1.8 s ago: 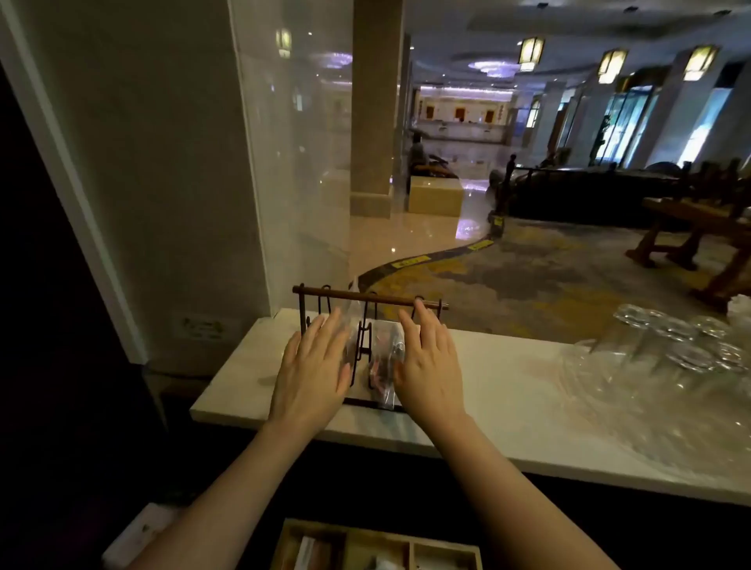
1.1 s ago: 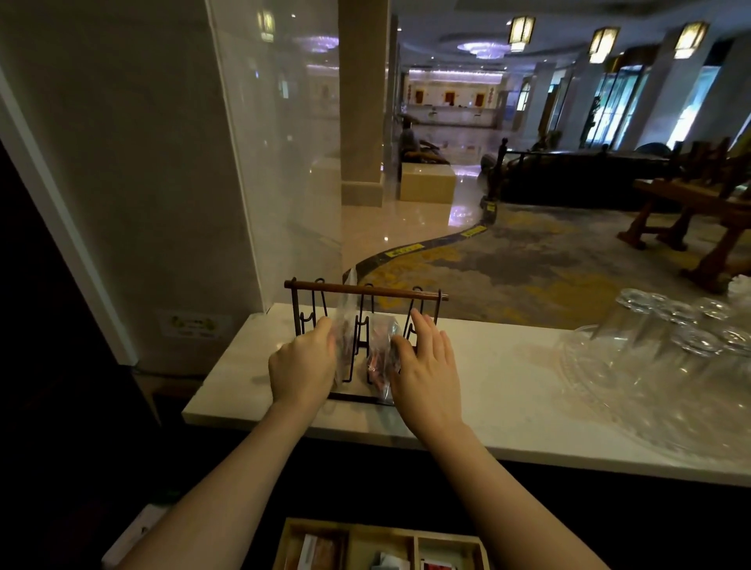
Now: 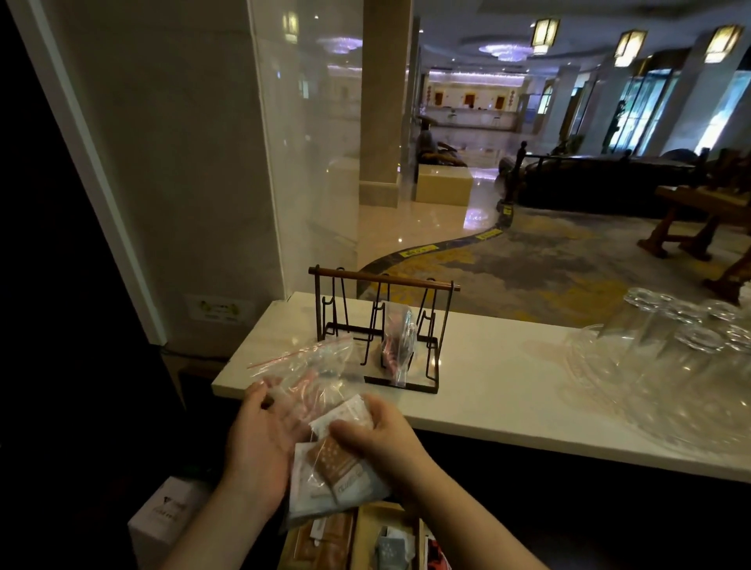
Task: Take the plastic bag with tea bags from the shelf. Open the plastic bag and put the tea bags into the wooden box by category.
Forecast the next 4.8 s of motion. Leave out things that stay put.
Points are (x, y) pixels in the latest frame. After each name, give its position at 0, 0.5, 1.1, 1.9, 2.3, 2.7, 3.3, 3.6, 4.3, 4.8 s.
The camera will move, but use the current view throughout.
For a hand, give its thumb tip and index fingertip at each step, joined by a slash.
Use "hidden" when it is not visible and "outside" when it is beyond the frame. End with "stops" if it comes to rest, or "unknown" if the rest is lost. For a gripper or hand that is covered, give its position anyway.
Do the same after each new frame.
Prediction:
clear zip bag for brown tea bags: (323, 433) (338, 410) (348, 406) (341, 404) (362, 414) (361, 425) (371, 443) (348, 418) (293, 557) outside
clear zip bag of grey-green tea bags: (401, 341) (403, 338) (401, 327) (336, 451) (331, 440) (331, 455) (335, 472) (329, 517) outside outside
clear zip bag for red tea bags: (390, 355) (390, 355) (390, 355) (390, 355) (393, 341) (395, 330) (397, 376) (360, 452) outside outside
bunch of red tea bags: hidden hidden hidden (393, 351) (391, 341) (393, 328) (397, 379) (360, 454) outside outside
bunch of brown and white tea bags: (334, 462) (347, 432) (356, 424) (363, 423) (367, 422) (367, 434) (381, 451) hidden hidden hidden
left hand: (283, 382)/(308, 377) (343, 431)/(341, 418) (344, 409)/(351, 412) (352, 427)/(366, 418) (342, 433)/(348, 409) (345, 443)/(344, 428) (346, 437)/(357, 437) (305, 440)/(357, 460) outside outside
right hand: (330, 428)/(337, 406) (397, 343)/(418, 344) (422, 294)/(422, 308) (344, 394)/(349, 394) (388, 363)/(406, 323) (400, 356)/(401, 325) (433, 338)/(424, 350) (396, 421)/(393, 423) outside outside

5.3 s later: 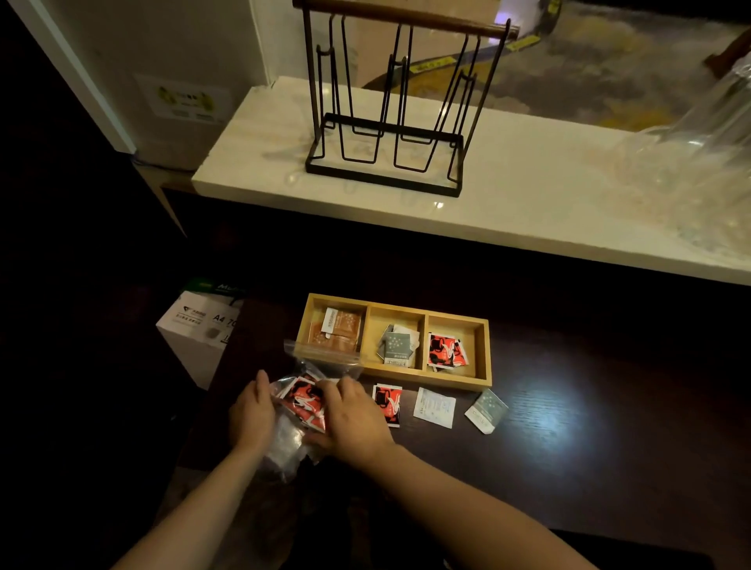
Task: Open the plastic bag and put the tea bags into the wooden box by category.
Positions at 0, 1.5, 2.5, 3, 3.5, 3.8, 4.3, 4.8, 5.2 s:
clear zip bag for brown tea bags: (319, 388) (313, 402) (331, 407) stops
clear zip bag of grey-green tea bags: (284, 444) (264, 384) (257, 389) stops
clear zip bag for red tea bags: (305, 402) (315, 389) (370, 392) (367, 382) (375, 386) (371, 387) (373, 387) (371, 394) (374, 394)
bunch of red tea bags: (305, 402) (315, 389) (385, 390) hidden hidden hidden hidden hidden hidden
left hand: (260, 372)/(276, 388) (267, 366)/(255, 351) (360, 371)/(367, 372) (369, 354)/(380, 355) (377, 361)/(385, 359) (375, 359)/(382, 359) (369, 369)/(372, 363) (379, 369)/(375, 368) (372, 363)/(378, 363)
right hand: (303, 431)/(319, 377) (324, 406)/(327, 375) (392, 402)/(386, 402) (364, 370)/(371, 352) (376, 358)/(373, 349) (374, 363)/(366, 356) (377, 364)/(373, 367) (373, 383)/(374, 369) (371, 385)/(377, 370)

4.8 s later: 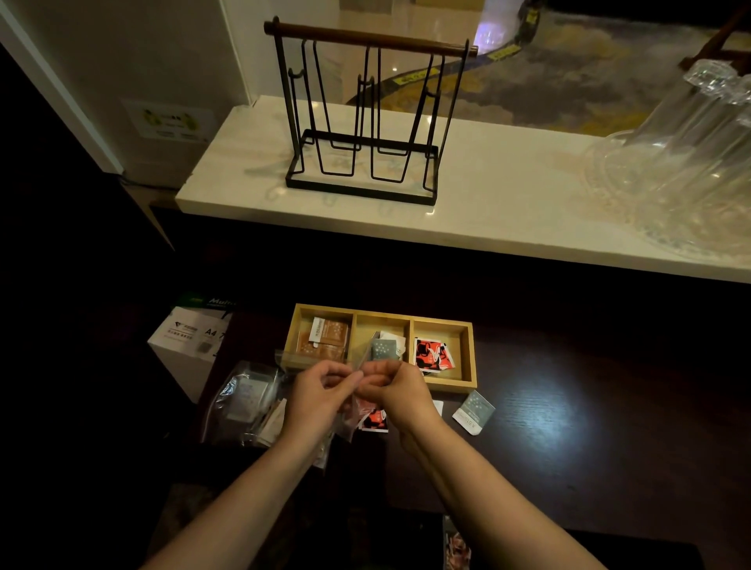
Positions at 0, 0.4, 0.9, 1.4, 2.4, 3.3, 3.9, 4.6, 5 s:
clear zip bag for red tea bags: (354, 400) (357, 400) (355, 398) (359, 394) (362, 387) (346, 381) (353, 360) (383, 340) (398, 334)
bunch of red tea bags: hidden hidden hidden hidden (367, 407) (348, 386) (335, 373) (364, 335) (396, 335)
left hand: (361, 375)/(358, 374) (355, 369)/(361, 369) (349, 364)/(352, 378) (345, 357)/(356, 383) (324, 366)/(333, 361) (321, 336)/(329, 345) (317, 363)/(332, 364) (331, 309)/(336, 325) (354, 299)/(356, 319)
right hand: (357, 389)/(358, 375) (355, 391)/(360, 376) (351, 376)/(352, 372) (354, 374)/(348, 381) (389, 367)/(387, 368) (348, 374)/(355, 369) (399, 315)/(393, 309) (448, 330)/(447, 329) (457, 338)/(456, 337)

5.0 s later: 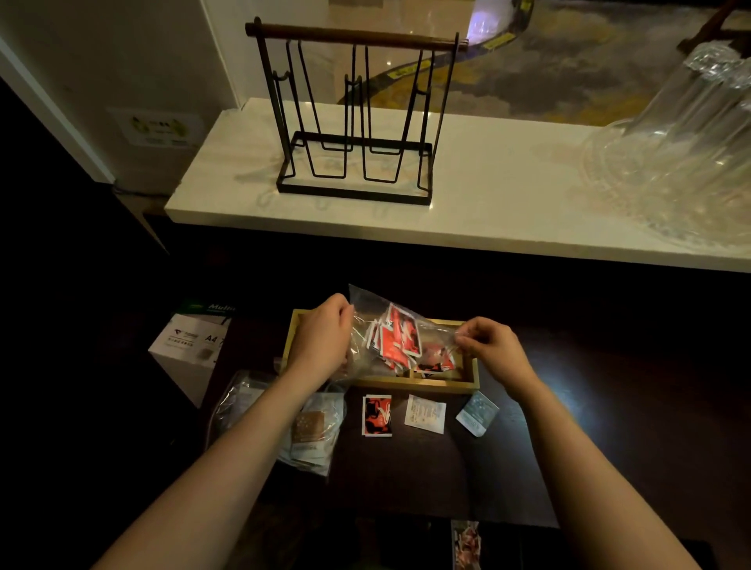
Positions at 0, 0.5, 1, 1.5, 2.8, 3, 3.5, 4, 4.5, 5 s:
clear zip bag for brown tea bags: (307, 425) (307, 425) (307, 425) (307, 425) (307, 425) (307, 425) (307, 425) (326, 425) (333, 431) hidden
clear zip bag for red tea bags: (397, 338) (418, 337) (434, 334) (437, 327) (387, 381) (401, 410) (421, 445) (423, 460) stops
bunch of red tea bags: (395, 338) (425, 346) (444, 353) stops
left hand: (350, 305)/(353, 325) (380, 302)/(385, 311) (392, 291)/(390, 311) (387, 283)/(388, 304) (316, 355)/(326, 369) (328, 383)/(336, 394) (314, 401)/(312, 379) (308, 366)/(309, 349) (312, 367)/(310, 379) (319, 372)/(314, 385)
right hand: (457, 340)/(456, 339) (469, 344)/(465, 343) (467, 345)/(472, 338) (472, 335)/(476, 328) (425, 354)/(427, 345) (442, 374)/(438, 386) (472, 420)/(484, 428) (455, 414)/(467, 407) (418, 395)/(414, 385) (390, 379)/(386, 368)

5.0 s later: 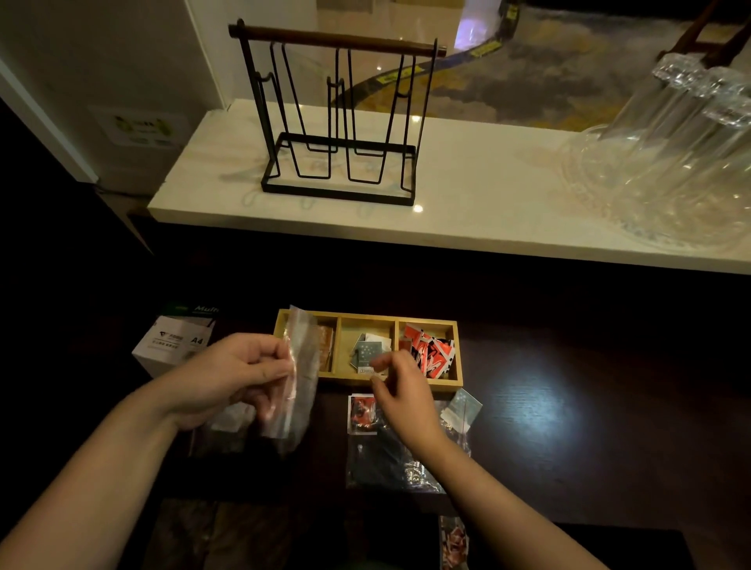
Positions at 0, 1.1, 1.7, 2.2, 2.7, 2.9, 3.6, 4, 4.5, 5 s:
clear zip bag for brown tea bags: (291, 382) (361, 421) (366, 417) (373, 408) (375, 405) (376, 408) (367, 411) (368, 399) (370, 400) (365, 408)
bunch of brown and white tea bags: hidden (364, 436) (367, 433) hidden hidden hidden hidden (367, 417) (367, 414) (363, 421)
left hand: (301, 367)/(295, 380) (364, 369)/(364, 383) (365, 365)/(365, 376) (370, 372)/(367, 382) (363, 380)/(367, 389) (366, 387)/(366, 393) (357, 388)/(363, 396) (339, 382)/(337, 389) (335, 380)/(337, 370) (321, 376)/(325, 368)
right hand: (374, 376)/(369, 365) (359, 379)/(355, 378) (361, 379)/(354, 375) (365, 386)/(360, 380) (363, 394)/(364, 378) (364, 402)/(362, 383) (372, 383)/(361, 387) (402, 358)/(394, 361) (410, 366)/(399, 365) (342, 390)/(334, 364)

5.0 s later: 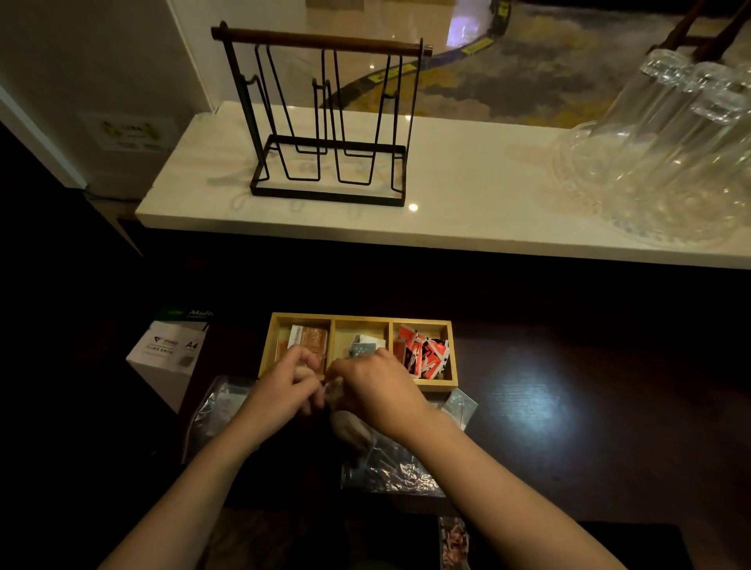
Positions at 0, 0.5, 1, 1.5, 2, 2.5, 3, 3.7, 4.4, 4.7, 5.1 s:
clear zip bag for brown tea bags: (350, 417) (333, 422) (308, 379) (263, 368) (258, 339) (273, 312) (273, 305) (273, 303) (326, 357) (386, 440) (402, 453)
bunch of brown and white tea bags: (352, 428) (335, 429) (302, 386) (255, 373) (285, 345) (296, 344) stops
left hand: (313, 381)/(317, 373) (303, 400)/(320, 413) (265, 391)/(282, 386) (202, 372)/(221, 374) (194, 306)/(216, 318) (239, 261)/(257, 278) (241, 248)/(253, 275) (242, 246)/(245, 274) (261, 331)/(263, 347) (318, 402)/(317, 397) (335, 388)/(350, 353)
right hand: (335, 394)/(326, 368) (318, 384)/(305, 382) (336, 315)/(323, 300) (333, 312)/(324, 313) (323, 331)/(321, 329) (323, 333)/(321, 331) (319, 329)/(320, 328) (324, 323)/(325, 319) (392, 355)/(389, 346) (438, 429)/(428, 422) (450, 446)/(444, 437)

